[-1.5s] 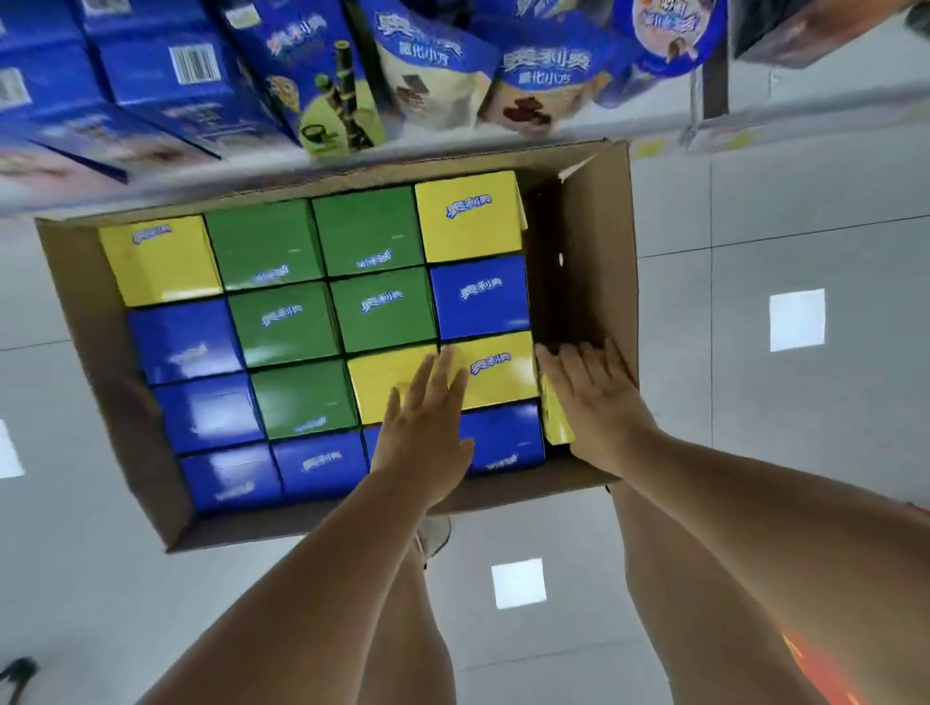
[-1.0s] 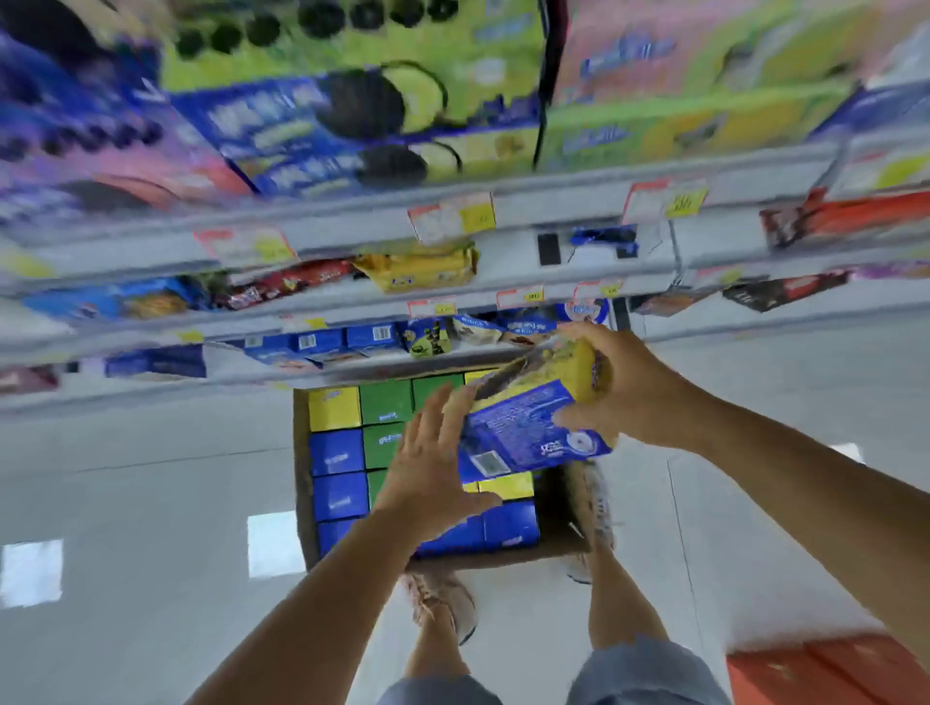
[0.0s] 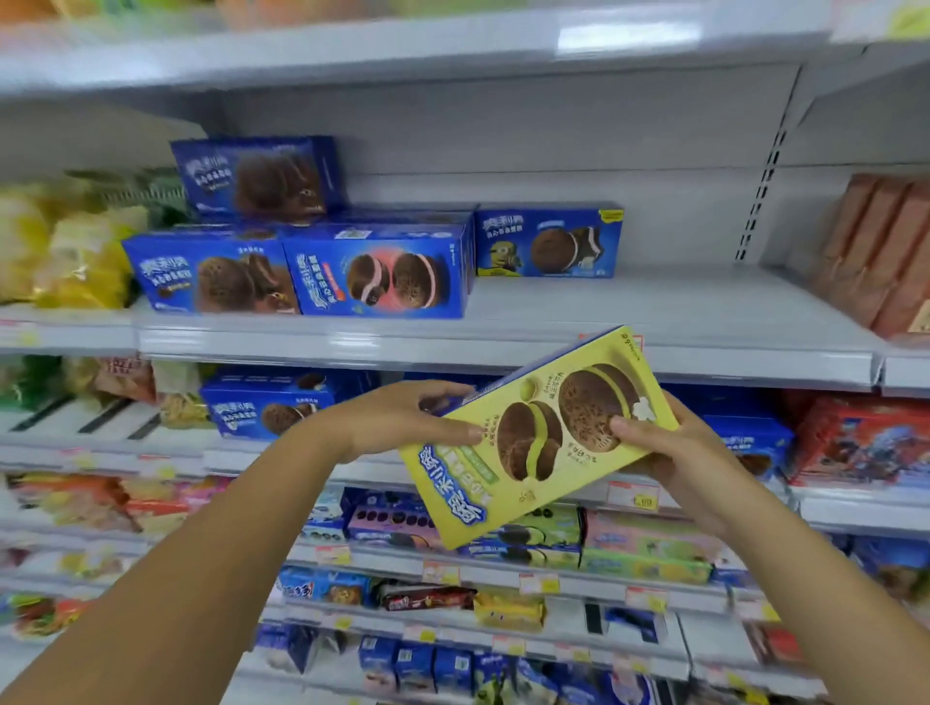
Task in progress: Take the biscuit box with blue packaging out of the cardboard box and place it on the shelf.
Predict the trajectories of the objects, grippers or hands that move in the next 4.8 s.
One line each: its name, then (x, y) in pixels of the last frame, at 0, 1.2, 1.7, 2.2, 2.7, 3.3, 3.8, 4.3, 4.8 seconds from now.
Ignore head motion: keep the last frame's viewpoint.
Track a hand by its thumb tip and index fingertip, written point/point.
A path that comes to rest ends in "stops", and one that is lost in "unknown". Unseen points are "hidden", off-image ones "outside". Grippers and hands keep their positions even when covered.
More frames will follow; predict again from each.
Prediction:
yellow Oreo cake box: (538, 436) (557, 261) (555, 256) stops
left hand: (480, 438)/(482, 389) (479, 307)/(435, 249) (477, 310)/(433, 249) (501, 482)/(493, 439) outside outside outside outside outside
right hand: (616, 445)/(602, 391) (592, 260)/(605, 219) (590, 252)/(619, 212) (563, 457)/(557, 426) outside outside outside outside outside

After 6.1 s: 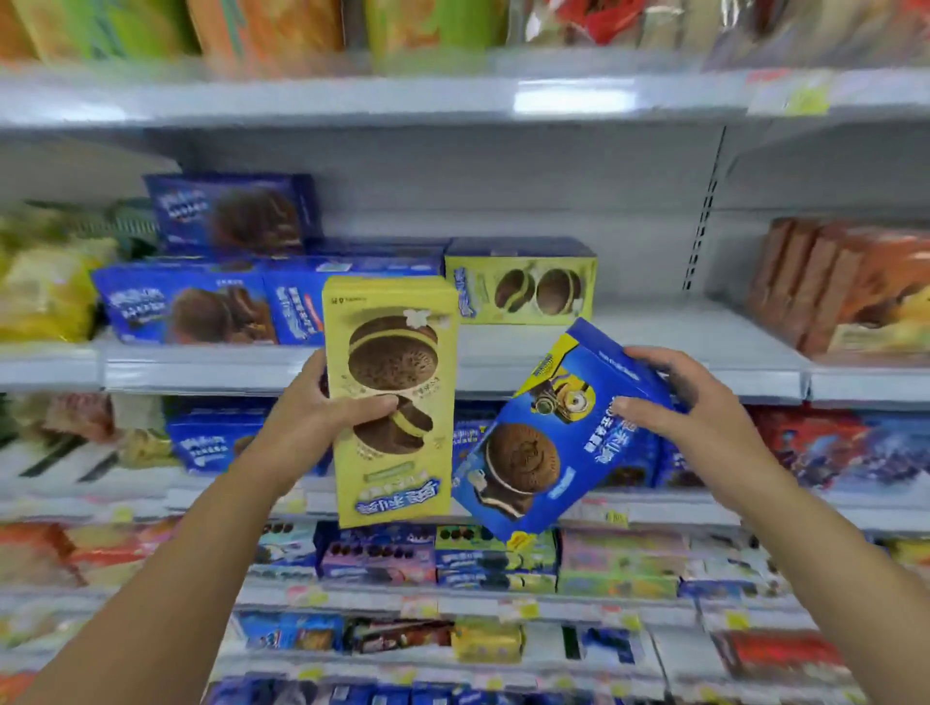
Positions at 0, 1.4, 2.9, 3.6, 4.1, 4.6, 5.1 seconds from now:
yellow Oreo cake box: (389, 398) (375, 363) (500, 375) (753, 298) (700, 291) (651, 285) (642, 270)
blue Oreo box with Minion picture: (564, 433) (541, 300) (507, 303) stops
left hand: (404, 398)/(371, 350) (382, 351)/(354, 319) (520, 382)/(507, 327) (705, 321)/(682, 241) (614, 312)/(592, 259) (598, 315)/(586, 261) (595, 316)/(585, 263)
right hand: (607, 405)/(621, 355) (475, 300)/(445, 245) (545, 341)/(549, 242) (810, 293)/(794, 234) (742, 286)/(751, 240) (670, 297)/(672, 251) (649, 276)/(652, 238)

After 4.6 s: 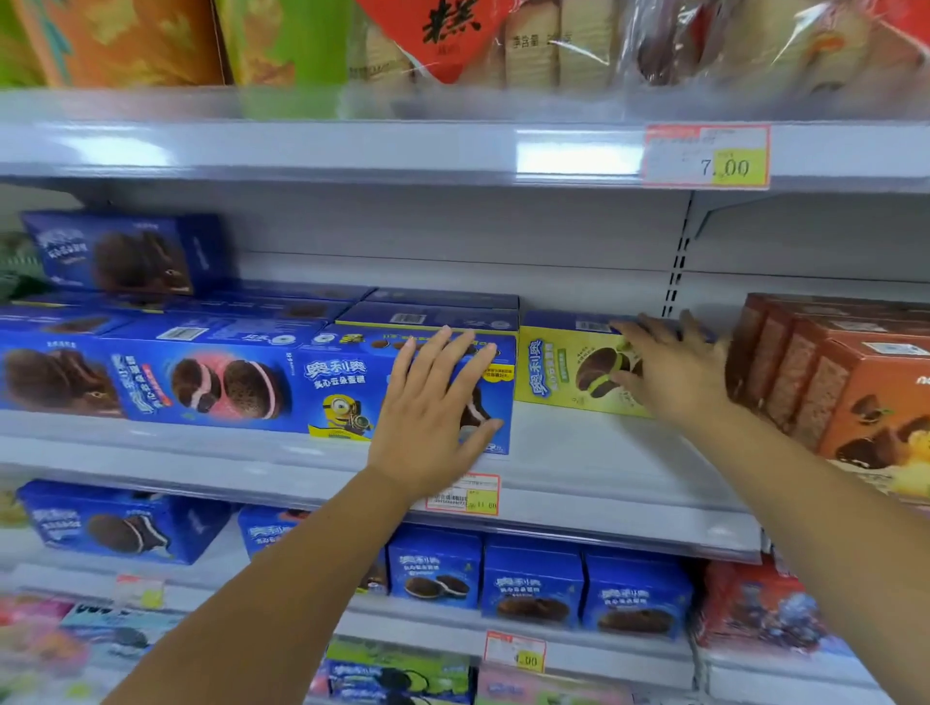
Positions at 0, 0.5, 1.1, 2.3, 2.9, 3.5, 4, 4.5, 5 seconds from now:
yellow Oreo cake box: (593, 365) (593, 341) (600, 332) stops
blue Oreo box with white-filled cakes: hidden hidden hidden outside outside outside outside outside (215, 668)
yellow Oreo cake box: hidden hidden outside outside outside outside outside outside (563, 660)
left hand: (496, 414)/(486, 344) (495, 414)/(485, 347) (469, 505)/(474, 452) outside outside outside outside outside (164, 700)/(248, 532)
right hand: (614, 383)/(621, 326) (599, 349)/(605, 303) (578, 438)/(580, 394) outside outside outside outside outside/(537, 695) (725, 628)/(736, 537)

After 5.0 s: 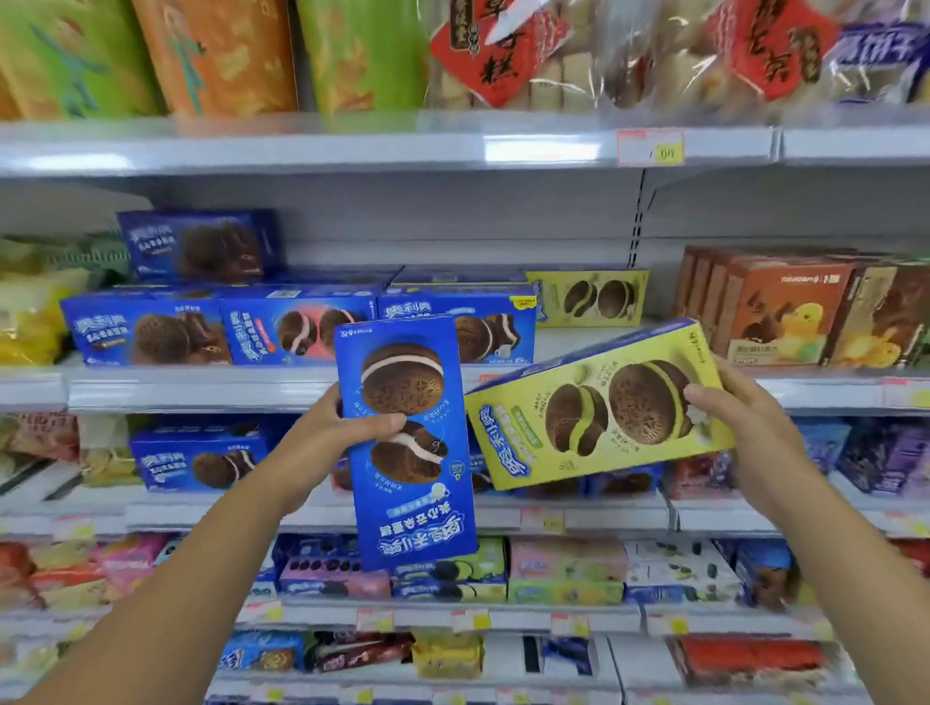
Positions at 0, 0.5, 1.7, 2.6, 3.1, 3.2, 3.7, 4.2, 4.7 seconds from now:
blue Oreo box with white-filled cakes: (407, 440) (478, 370) (515, 339) (610, 347) (657, 301) (636, 303) (609, 326) (612, 319) hidden
yellow Oreo cake box: (599, 407) (658, 302) (603, 297) (643, 229) (643, 229) (643, 229) (643, 229) (643, 229) hidden
left hand: (406, 428)/(397, 385) (476, 351)/(452, 324) (508, 329)/(485, 315) (551, 389)/(541, 322) (585, 326)/(555, 252) (557, 331)/(521, 274) (541, 333)/(515, 282) (528, 353)/(514, 301) outside
right hand: (677, 388)/(680, 350) (716, 303)/(743, 267) (619, 322)/(623, 276) (676, 317)/(668, 283) (702, 316)/(749, 250) (680, 314)/(726, 248) (653, 339)/(677, 283) (646, 343)/(676, 288) outside/(452, 680)

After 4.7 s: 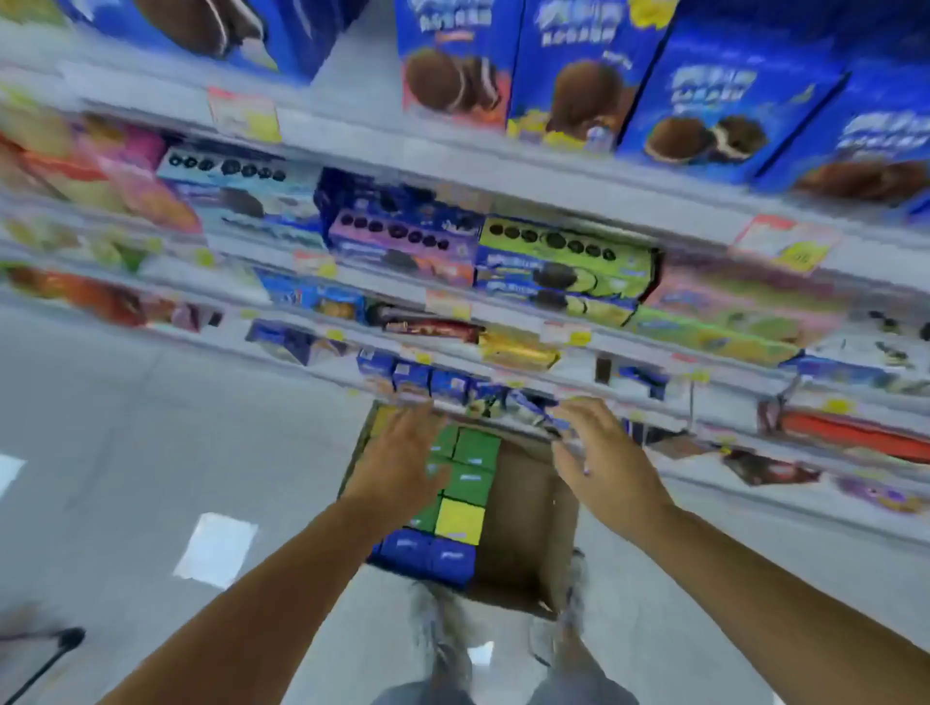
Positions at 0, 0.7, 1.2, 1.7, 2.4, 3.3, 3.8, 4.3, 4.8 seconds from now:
yellow Oreo box with floral print: (459, 520) (459, 520) (472, 528) (464, 493) (391, 495) (350, 455) outside hidden hidden
green Oreo cake box: (468, 484) (468, 484) (468, 484) (465, 491) (461, 500) (548, 421) hidden hidden outside
left hand: (451, 462)/(448, 409) (434, 550)/(427, 510) (431, 556)/(428, 512) (459, 531)/(443, 470) (399, 495)/(381, 484) (368, 450)/(325, 404) outside unknown
right hand: (552, 444)/(545, 412) (459, 548)/(465, 513) (471, 555)/(489, 514) (468, 495)/(477, 464) (463, 527)/(466, 503) (624, 457)/(679, 387) unknown

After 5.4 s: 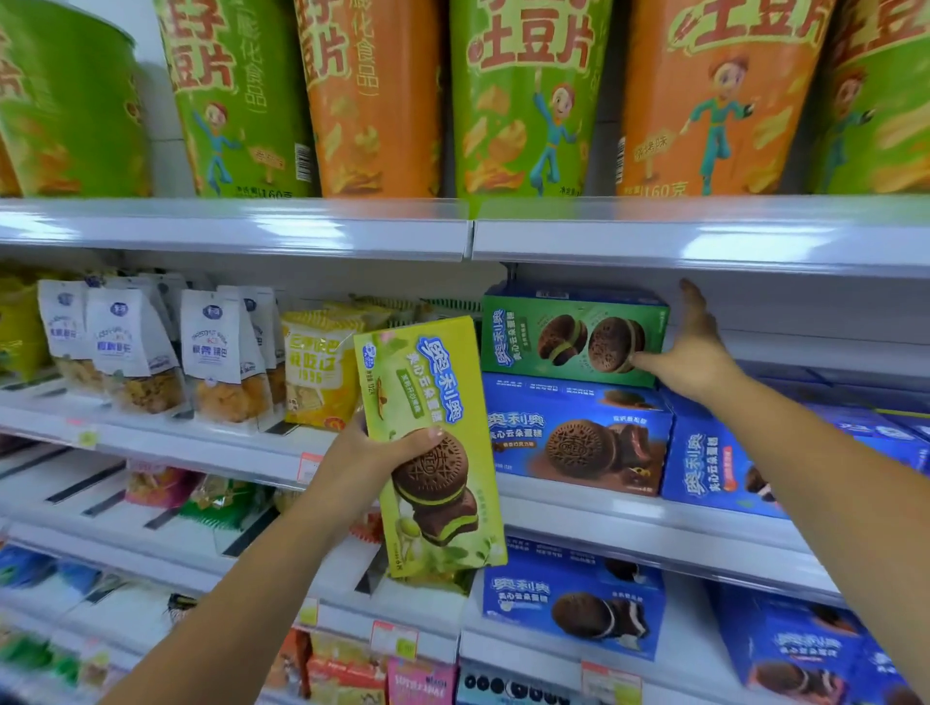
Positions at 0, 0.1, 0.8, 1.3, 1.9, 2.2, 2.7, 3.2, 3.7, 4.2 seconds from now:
yellow Oreo box with floral print: (432, 446) (447, 440) (577, 366) (577, 352) (578, 354) (587, 359) hidden hidden hidden hidden
left hand: (444, 429)/(416, 404) (465, 422)/(433, 398) (504, 384)/(492, 354) (522, 355)/(510, 338) (526, 359)/(503, 333) (560, 461)/(511, 408) outside outside outside outside
right hand: (628, 352)/(678, 284) (618, 362)/(652, 306) (647, 399)/(637, 315) (652, 350)/(702, 298) (663, 369)/(707, 322) (825, 523)/(814, 482) outside outside outside outside

